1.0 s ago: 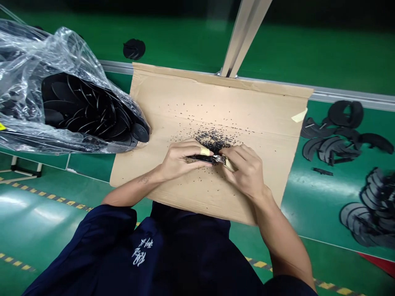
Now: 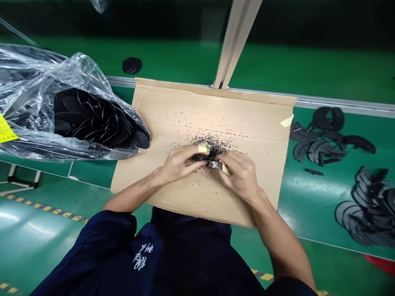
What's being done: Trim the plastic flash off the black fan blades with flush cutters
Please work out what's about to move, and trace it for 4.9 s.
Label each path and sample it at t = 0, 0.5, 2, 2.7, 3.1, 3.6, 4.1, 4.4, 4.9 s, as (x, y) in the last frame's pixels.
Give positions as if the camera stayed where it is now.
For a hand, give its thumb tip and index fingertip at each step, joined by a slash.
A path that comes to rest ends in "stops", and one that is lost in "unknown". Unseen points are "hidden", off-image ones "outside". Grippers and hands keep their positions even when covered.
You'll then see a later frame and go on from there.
flush cutters with pale yellow handles: (221, 167) (233, 162) (232, 159) (232, 160) (247, 150) (253, 149) (234, 161) (236, 160) (239, 159)
round black fan blade assembly: (201, 158) (202, 157) (207, 164) (209, 161) (195, 91) (184, 75) (169, 74) stops
notched black fan blade piece: hidden (393, 80) (393, 80) (393, 80) (393, 80) (393, 80) (393, 80) (393, 80) (341, 80)
left hand: (206, 161)/(209, 152) (198, 157)/(208, 152) (209, 168)/(213, 159) (203, 169)/(211, 164) (185, 86)/(192, 89) (188, 73)/(189, 64) (351, 113)/(315, 116) (388, 109)/(388, 103) (376, 72)/(371, 73)
right hand: (216, 162)/(212, 161) (227, 165)/(223, 150) (237, 156)/(225, 154) (237, 155)/(233, 157) (239, 157)/(244, 136) (253, 154)/(249, 135) (239, 164)/(236, 156) (242, 165)/(239, 162) (248, 163)/(241, 155)

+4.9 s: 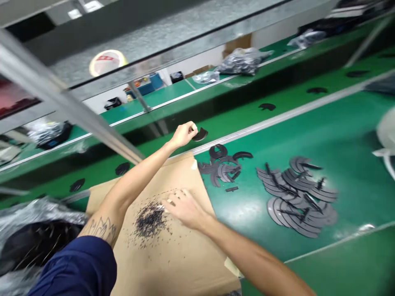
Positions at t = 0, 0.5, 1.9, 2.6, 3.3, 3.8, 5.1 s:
flush cutters with pale yellow handles: (163, 206) (153, 196) (148, 202) (148, 203) (144, 209) (144, 209) (143, 218)
notched black fan blade piece: (200, 134) (155, 195) (150, 209) (152, 210) (146, 216) (146, 215) (142, 222)
small black oval blade: hidden hidden (129, 213) (118, 215) (126, 219) (127, 218) hidden
left hand: (195, 132)/(195, 133) (129, 200)/(133, 200) (131, 214)/(127, 205) (122, 212)/(124, 205) (130, 215)/(130, 203) (132, 214)/(134, 203) (125, 225)/(125, 213)
right hand: (173, 205)/(164, 202) (139, 205)/(148, 193) (133, 209)/(143, 205) (133, 209)/(143, 205) (127, 217)/(139, 212) (127, 217)/(139, 212) (133, 221)/(135, 219)

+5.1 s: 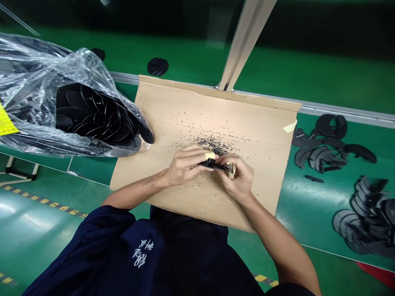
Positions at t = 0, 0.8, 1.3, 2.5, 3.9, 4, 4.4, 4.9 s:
flush cutters with pale yellow handles: (231, 170) (229, 170) (227, 163) (224, 161) (227, 166) (227, 166) (224, 166) (228, 160)
notched black fan blade piece: (213, 164) (212, 166) (201, 160) (203, 161) (208, 166) (208, 166) (207, 166) (205, 160)
left hand: (215, 169)/(221, 157) (215, 169)/(219, 160) (211, 164)/(214, 155) (213, 165)/(215, 157) (206, 162)/(215, 159) (207, 162)/(215, 159) (207, 162)/(214, 160) (211, 165)/(218, 158)
right hand: (215, 164)/(219, 165) (212, 166)/(217, 165) (224, 160)/(219, 155) (226, 158)/(221, 155) (226, 160)/(220, 156) (227, 160)/(221, 156) (229, 159)/(222, 158) (230, 158)/(224, 154)

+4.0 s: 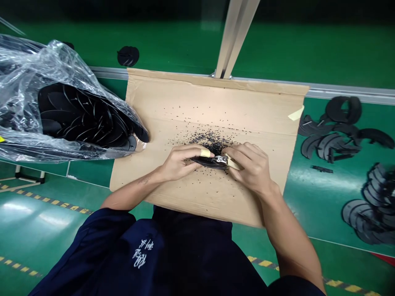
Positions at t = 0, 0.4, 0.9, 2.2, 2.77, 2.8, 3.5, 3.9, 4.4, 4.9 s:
flush cutters with pale yellow handles: (227, 162) (225, 162) (229, 155) (236, 160) (237, 166) (237, 165) (241, 161) (302, 157) (243, 150) (235, 150)
notched black fan blade piece: (208, 162) (207, 162) (205, 155) (181, 70) (166, 62) stops
notched black fan blade piece: hidden hidden outside outside outside outside (386, 63) (255, 137) (223, 147) (216, 149)
small black oval blade: hidden hidden hidden hidden hidden hidden hidden hidden (141, 134) (170, 135)
left hand: (205, 159)/(214, 156) (206, 159)/(213, 156) (210, 162)/(216, 154) (204, 87)/(197, 80) (382, 107)/(378, 103) (389, 103)/(388, 98) outside (262, 132)/(249, 127) (134, 130)/(142, 130) (164, 133)/(162, 128)
right hand: (227, 155)/(220, 151) (229, 154)/(222, 153) (230, 152)/(223, 149) (240, 164)/(240, 159) (243, 165)/(241, 164) (243, 164)/(241, 164) (247, 161)/(247, 160) (269, 155)/(279, 136) (220, 149)/(228, 147) (213, 149)/(221, 145)

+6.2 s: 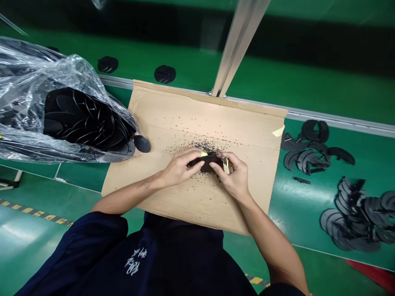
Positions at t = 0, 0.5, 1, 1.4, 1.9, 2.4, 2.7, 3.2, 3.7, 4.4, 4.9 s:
flush cutters with pale yellow handles: (225, 165) (228, 171) (224, 172) (225, 171) (219, 168) (218, 168) (217, 169) (218, 164) (209, 178) (221, 169) (220, 170)
notched black fan blade piece: (209, 163) (206, 165) (204, 166) (202, 165) (195, 164) (196, 164) (196, 166) (198, 164) (204, 165) (207, 169) (206, 170)
left hand: (204, 161)/(207, 156) (208, 168)/(212, 157) (206, 169)/(214, 159) (207, 171)/(213, 159) (205, 168)/(207, 160) (205, 169)/(207, 161) (205, 170)/(208, 163) (205, 165)/(208, 158) (195, 159)/(206, 158) (200, 165)/(209, 160) (200, 167)/(210, 163)
right hand: (209, 162)/(215, 157) (209, 166)/(215, 165) (207, 167)/(212, 167) (207, 169)/(213, 168) (214, 164)/(210, 159) (216, 163)/(213, 158) (216, 164)/(212, 163) (218, 161)/(213, 156) (211, 169)/(208, 169) (222, 163)/(214, 159) (222, 164)/(215, 160)

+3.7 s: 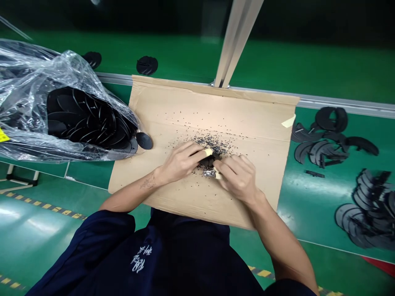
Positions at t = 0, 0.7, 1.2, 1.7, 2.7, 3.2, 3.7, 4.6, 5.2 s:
flush cutters with pale yellow handles: (214, 173) (226, 164) (225, 165) (229, 157) (238, 153) (233, 158) (234, 163) (272, 161) (306, 160)
notched black fan blade piece: (207, 160) (209, 165) (209, 166) (211, 158) (182, 74) (182, 76) (182, 78) (173, 73) (173, 73)
notched black fan blade piece: hidden hidden hidden hidden outside outside outside outside (376, 91)
left hand: (198, 155)/(210, 153) (204, 161)/(212, 156) (204, 163)/(213, 158) (210, 161)/(217, 156) (199, 78)/(197, 72) unknown
right hand: (215, 164)/(212, 164) (227, 158)/(218, 154) (227, 159)/(219, 155) (232, 155)/(225, 151) (238, 158)/(238, 149) (233, 163)/(234, 152) (235, 166)/(236, 156) (262, 167)/(255, 169) (301, 160)/(301, 144)

